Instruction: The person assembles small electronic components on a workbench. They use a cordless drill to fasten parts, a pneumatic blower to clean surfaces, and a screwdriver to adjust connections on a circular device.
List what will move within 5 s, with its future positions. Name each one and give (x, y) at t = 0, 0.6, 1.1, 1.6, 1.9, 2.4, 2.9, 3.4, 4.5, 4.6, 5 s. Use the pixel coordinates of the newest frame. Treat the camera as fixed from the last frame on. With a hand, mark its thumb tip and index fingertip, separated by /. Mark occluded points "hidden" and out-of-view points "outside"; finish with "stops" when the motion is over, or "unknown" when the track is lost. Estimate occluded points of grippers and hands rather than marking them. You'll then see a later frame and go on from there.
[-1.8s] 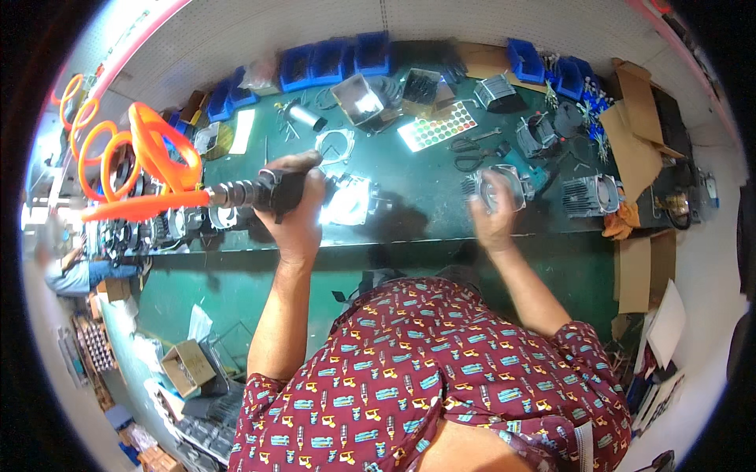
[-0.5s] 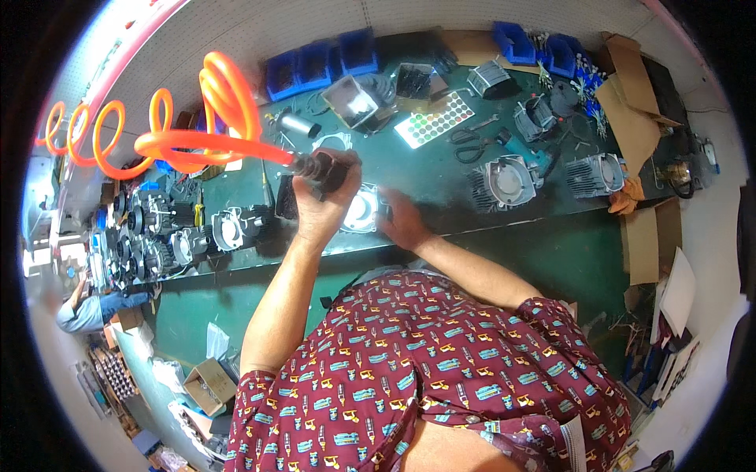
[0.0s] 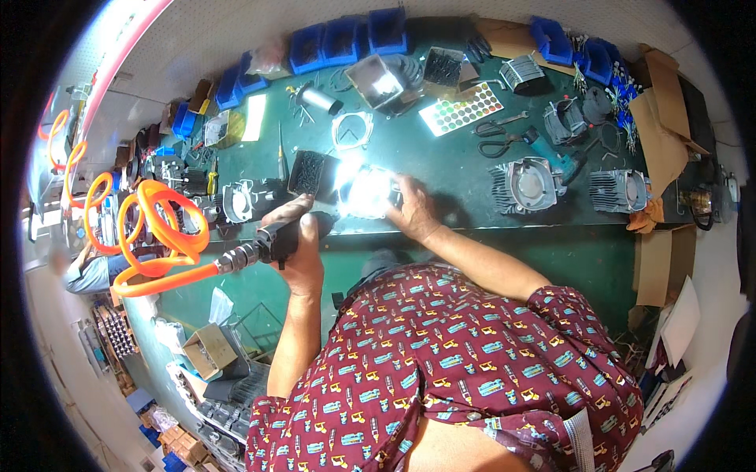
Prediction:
black pneumatic screwdriver with orange coiled hose: (287, 237) (318, 253) (318, 219) (283, 214) (287, 214) (284, 207) (304, 170) (308, 173) (320, 212) (324, 209) (373, 201)
left hand: (308, 217)/(293, 207) (353, 232)/(338, 219) (355, 206)/(347, 195) (315, 192)/(304, 181) (317, 193)/(304, 182) (317, 190)/(304, 178) (343, 168)/(333, 153) (341, 168)/(329, 160) (357, 198)/(345, 183) (362, 197)/(350, 181) (404, 200)/(394, 188)
right hand: (383, 205)/(392, 175) (396, 198)/(404, 170) (395, 200)/(403, 172) (397, 197)/(408, 168) (398, 197)/(408, 169) (400, 198)/(408, 170) (396, 199)/(406, 170) (398, 195)/(406, 168) (404, 190)/(409, 167) (404, 190)/(409, 167) (390, 204)/(398, 170)

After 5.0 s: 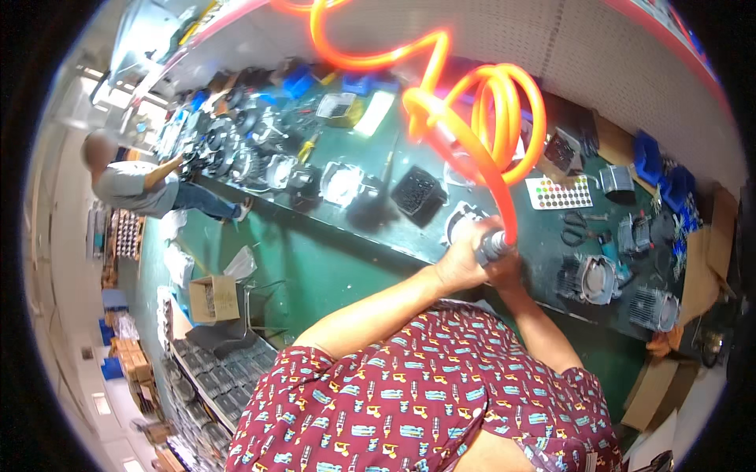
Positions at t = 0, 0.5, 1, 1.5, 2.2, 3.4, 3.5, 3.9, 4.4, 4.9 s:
black pneumatic screwdriver with orange coiled hose: (490, 244) (482, 240) (272, 164) (287, 162) (311, 147) (267, 203) (268, 203) (293, 195) (266, 189) (265, 191)
left hand: (515, 255)/(513, 241) (505, 248)/(505, 233) (300, 157)/(293, 145) (311, 154)/(307, 143) (333, 151)/(329, 143) (289, 197)/(282, 188) (293, 197)/(286, 187) (319, 197)/(312, 186) (291, 184)/(283, 171) (286, 184)/(279, 173)
right hand: (476, 250)/(496, 224) (489, 241)/(499, 223) (409, 214)/(427, 187) (371, 201)/(387, 181) (366, 205)/(377, 181) stops

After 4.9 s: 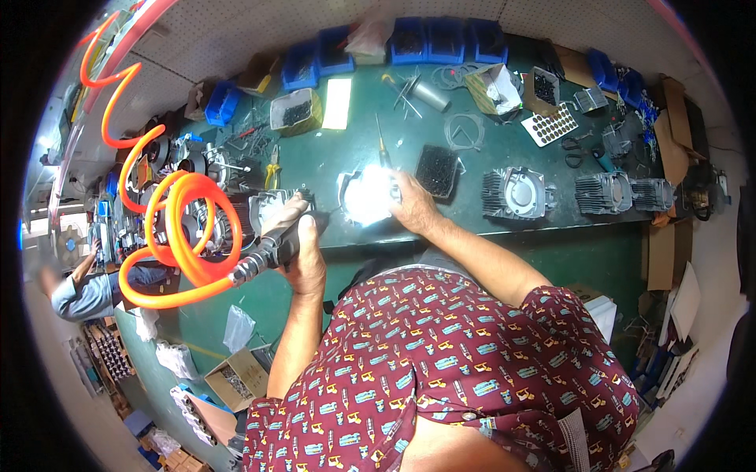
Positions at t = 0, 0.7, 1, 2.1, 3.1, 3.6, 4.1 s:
black pneumatic screwdriver with orange coiled hose: (283, 243) (293, 192) (296, 187) (347, 209) (201, 240) (202, 233) (227, 172)
left hand: (308, 220)/(290, 210) (327, 180)/(316, 175) (329, 176)/(321, 171) (379, 205)/(371, 187) (229, 216)/(212, 205) (222, 211)/(209, 204) (250, 177)/(244, 171)
right hand: (385, 198)/(390, 174) (386, 200)/(390, 174) (386, 200)/(389, 173) (389, 195)/(390, 174) (346, 207)/(346, 175) (302, 220)/(309, 187) (303, 220)/(308, 188)

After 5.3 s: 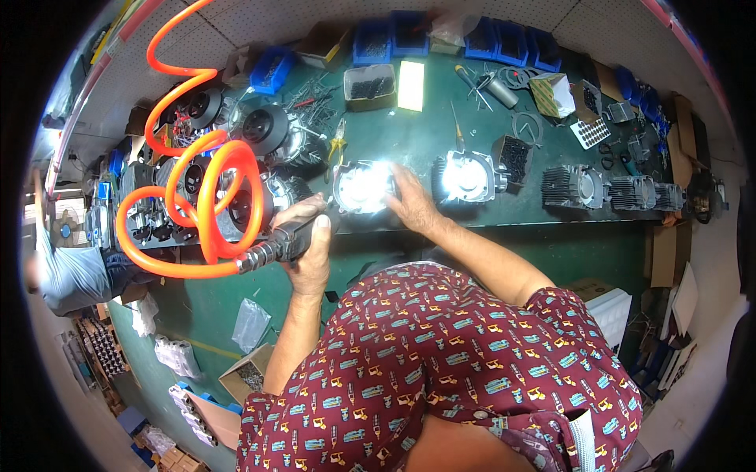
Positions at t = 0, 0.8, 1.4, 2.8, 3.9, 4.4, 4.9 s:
black pneumatic screwdriver with orange coiled hose: (292, 240) (316, 215) (320, 215) (370, 183) (278, 213) (281, 217) (304, 187)
left hand: (324, 221)/(309, 208) (352, 205)/(343, 196) (358, 200)/(344, 184) (396, 187)/(391, 177) (307, 190)/(292, 179) (309, 193)/(292, 183) (332, 179)/(323, 166)

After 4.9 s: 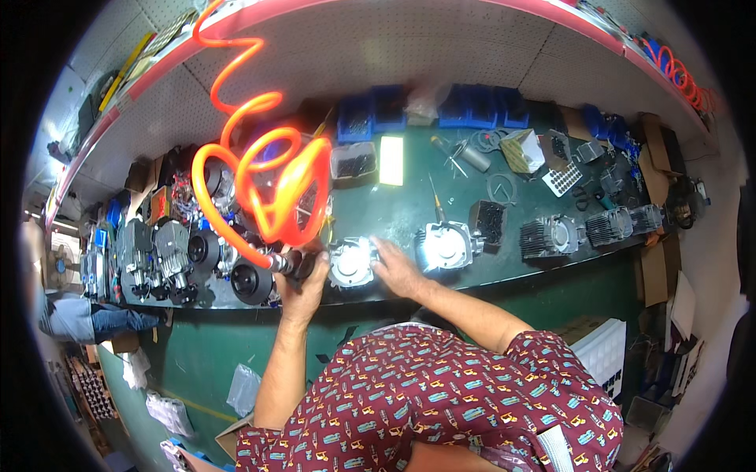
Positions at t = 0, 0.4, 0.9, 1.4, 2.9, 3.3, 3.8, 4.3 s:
black pneumatic screwdriver with orange coiled hose: (297, 264) (273, 262) (304, 171) (378, 144) hidden hidden hidden hidden
bundle of wires with blue and white connectors: hidden hidden hidden (627, 159) (627, 159) (627, 159) (624, 146) (617, 145)
left hand: (321, 257)/(313, 245) (301, 249)/(290, 245) (325, 152)/(315, 141) (377, 121)/(375, 130) (629, 218)/(634, 213) (638, 214)/(638, 210) (636, 224)/(631, 218) (613, 206)/(607, 198)
right hand: (374, 265)/(375, 237) (367, 268)/(368, 238) (360, 270)/(357, 240) (508, 351)/(511, 349) (561, 366)/(558, 369) (641, 295)/(639, 299) (619, 163)/(617, 156) (608, 153)/(610, 149)

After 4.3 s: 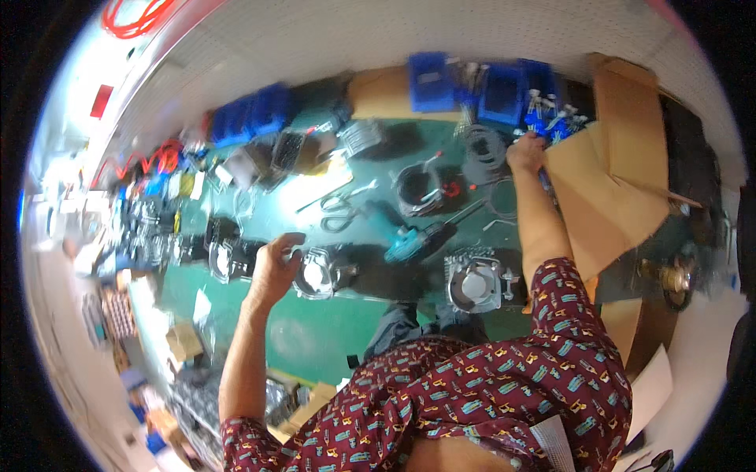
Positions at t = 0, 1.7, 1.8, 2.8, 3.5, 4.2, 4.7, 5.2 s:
black-handled scissors: (343, 211) (362, 206) (367, 211) (339, 198) (319, 221) stops
bundle of wires with blue and white connectors: (540, 130) (375, 166) (368, 167) (403, 168) (465, 190) (515, 215) (515, 214) (500, 200)
left hand: (301, 261)/(303, 245) (337, 227)/(340, 197) (340, 227)/(343, 198) (328, 212)/(325, 198) (435, 216)/(447, 217) (508, 236)/(510, 232) (513, 242)/(512, 236) (493, 219)/(496, 212)
right hand: (517, 143)/(529, 136) (398, 232)/(391, 215) (393, 236)/(387, 216) (410, 237)/(411, 215) (474, 235)/(462, 236) (515, 246)/(511, 243) (516, 238)/(514, 233) (523, 224)/(522, 217)

